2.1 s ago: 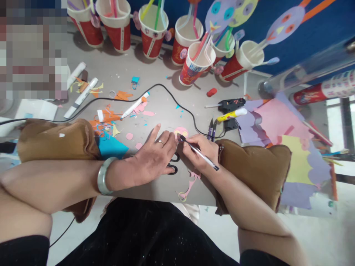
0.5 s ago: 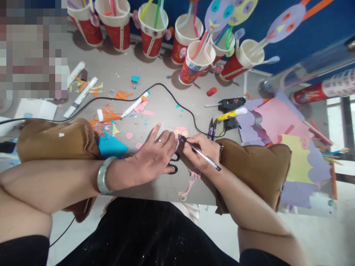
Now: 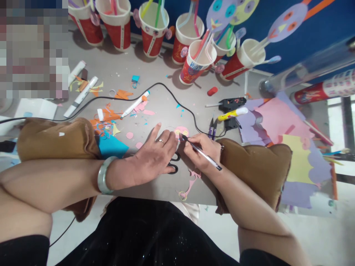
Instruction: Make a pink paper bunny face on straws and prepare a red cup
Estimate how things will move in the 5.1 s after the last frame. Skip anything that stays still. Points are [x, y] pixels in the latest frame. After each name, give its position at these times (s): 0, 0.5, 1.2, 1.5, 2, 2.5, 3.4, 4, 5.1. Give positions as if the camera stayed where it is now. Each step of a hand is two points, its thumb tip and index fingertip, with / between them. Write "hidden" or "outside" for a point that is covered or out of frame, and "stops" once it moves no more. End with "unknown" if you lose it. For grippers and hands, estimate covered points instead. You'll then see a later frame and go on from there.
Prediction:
clear ballpoint pen with black grip: [202, 152] [208, 153] [211, 151] stops
right hand: [186, 142]/[188, 143] [191, 141]/[192, 141] [194, 140]/[196, 142] stops

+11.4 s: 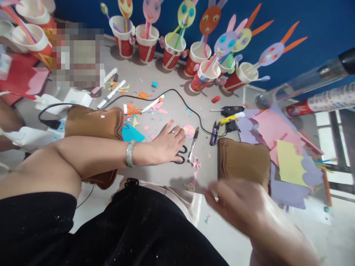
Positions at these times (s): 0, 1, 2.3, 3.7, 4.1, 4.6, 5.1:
clear ballpoint pen with black grip: [193, 145] [232, 143] [210, 144] stops

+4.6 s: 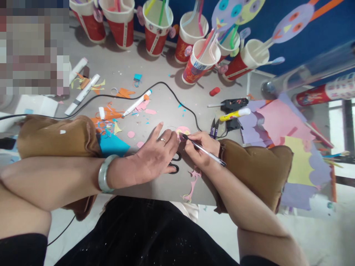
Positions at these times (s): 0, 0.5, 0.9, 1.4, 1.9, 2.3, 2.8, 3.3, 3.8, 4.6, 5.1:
clear ballpoint pen with black grip: [204, 150] [204, 151] [206, 151] [217, 150] [216, 150] stops
right hand: [187, 140]/[188, 140] [187, 141]/[188, 140] [189, 141]/[190, 140] [198, 139]/[199, 139] stops

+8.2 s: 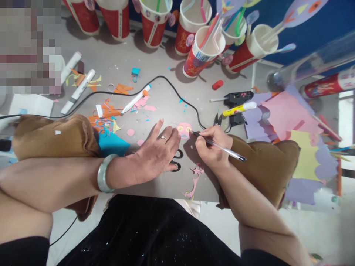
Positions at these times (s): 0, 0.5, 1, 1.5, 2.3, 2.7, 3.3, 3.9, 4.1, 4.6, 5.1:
clear ballpoint pen with black grip: [219, 146] [223, 147] [209, 146] stops
right hand: [199, 136]/[201, 138] [202, 135]/[203, 136] [190, 137]/[191, 136] stops

